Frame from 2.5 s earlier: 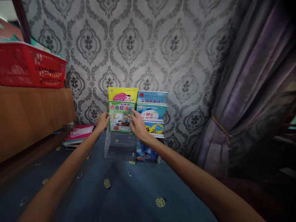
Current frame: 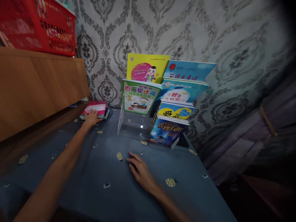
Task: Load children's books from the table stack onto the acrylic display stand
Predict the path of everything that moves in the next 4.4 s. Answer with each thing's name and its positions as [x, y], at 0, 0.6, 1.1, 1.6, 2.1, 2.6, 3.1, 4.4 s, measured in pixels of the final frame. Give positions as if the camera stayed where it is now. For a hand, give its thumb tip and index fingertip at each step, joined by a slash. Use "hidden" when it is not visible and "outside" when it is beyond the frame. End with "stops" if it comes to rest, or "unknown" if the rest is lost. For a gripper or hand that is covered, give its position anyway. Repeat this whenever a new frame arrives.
pink picture book: [94, 110] [95, 110] [94, 123] [105, 142] [121, 170] [120, 168] [120, 169] [121, 184]
left hand: [102, 117]/[99, 112] [96, 118]/[98, 116] [97, 134]/[99, 132] unknown
right hand: [131, 165]/[125, 160] [131, 166]/[125, 162] [130, 167]/[125, 163] [132, 163]/[126, 158] [135, 162]/[132, 160] [125, 166]/[121, 160] [124, 165]/[127, 151] [135, 191]/[136, 169]

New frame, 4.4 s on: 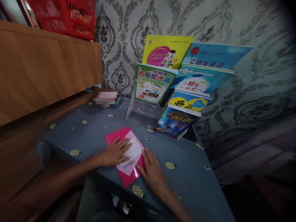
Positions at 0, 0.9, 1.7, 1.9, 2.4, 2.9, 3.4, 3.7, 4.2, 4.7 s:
pink picture book: [127, 155] [128, 166] [139, 142] [138, 149] [137, 152] [136, 152] [125, 149] stops
left hand: [129, 159]/[132, 145] [118, 187]/[132, 171] [132, 120]/[130, 121] [130, 129]/[129, 125] [130, 134]/[132, 132] [130, 134]/[131, 132] [129, 131]/[134, 132] [148, 146]/[146, 142] [151, 148]/[146, 146] [151, 148]/[146, 146]
right hand: [137, 165]/[140, 149] [141, 196]/[139, 175] [147, 153]/[146, 147] [147, 154]/[148, 149] [149, 147]/[148, 143] [140, 137]/[139, 130] [153, 142]/[150, 138] [156, 142]/[151, 137] [158, 141]/[154, 137] [160, 140]/[156, 136]

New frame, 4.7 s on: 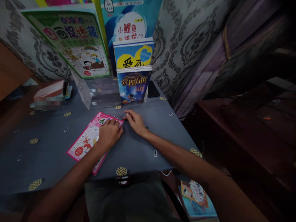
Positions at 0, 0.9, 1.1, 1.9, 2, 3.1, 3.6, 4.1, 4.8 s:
pink picture book: [96, 141] [97, 138] [96, 135] [92, 133] [93, 132] [89, 134] [90, 134] [94, 133] [97, 132]
left hand: [121, 126]/[118, 127] [100, 133]/[101, 124] [100, 129]/[102, 121] [104, 154]/[106, 138] [102, 157]/[105, 142] [99, 153]/[104, 144] [100, 153]/[104, 144] [90, 133]/[89, 125] [89, 127]/[88, 121]
right hand: [126, 114]/[121, 112] [110, 122]/[109, 118] [108, 121]/[108, 117] [110, 119]/[108, 113] [110, 121]/[109, 115] [111, 149]/[102, 145] [109, 157]/[101, 157] [101, 154]/[99, 154] [99, 124]/[104, 113]

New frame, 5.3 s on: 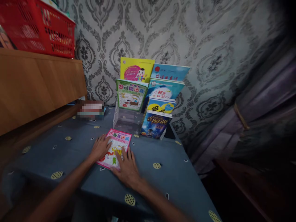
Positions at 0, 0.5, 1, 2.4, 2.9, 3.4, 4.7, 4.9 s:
pink picture book: [114, 149] [115, 150] [113, 150] [123, 129] [124, 133] [124, 133] [126, 129] [125, 125]
left hand: [110, 142]/[111, 137] [109, 142]/[111, 138] [109, 135]/[108, 133] [108, 115]/[116, 120] [108, 122]/[116, 124] unknown
right hand: [110, 169]/[115, 152] [109, 171]/[115, 153] [110, 172]/[116, 152] [137, 136]/[136, 129] [138, 139]/[137, 134] [137, 140]/[137, 134] [137, 133]/[135, 134] [136, 127]/[136, 130]

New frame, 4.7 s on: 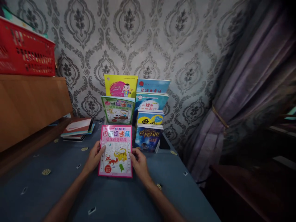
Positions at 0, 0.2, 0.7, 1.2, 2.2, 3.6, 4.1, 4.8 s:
pink picture book: [116, 150] [115, 145] [117, 135] [117, 123] [115, 122] [118, 108] stops
left hand: [107, 147]/[106, 145] [106, 140]/[105, 139] [107, 129]/[107, 128] [107, 119]/[106, 119] [106, 119]/[103, 119] [105, 108]/[104, 106] stops
right hand: [129, 153]/[128, 155] [127, 146]/[128, 149] [129, 135]/[130, 138] [129, 125]/[130, 127] [129, 119]/[129, 121] [135, 108]/[132, 108] [134, 109]/[132, 111] [133, 108]/[132, 108]

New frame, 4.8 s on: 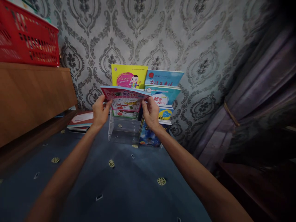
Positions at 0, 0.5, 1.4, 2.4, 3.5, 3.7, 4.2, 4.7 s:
right hand: [143, 100]/[140, 101] [143, 102]/[140, 102] [139, 104]/[140, 92] [135, 101]/[138, 89] [133, 109]/[132, 99] [132, 111]/[131, 101] stops

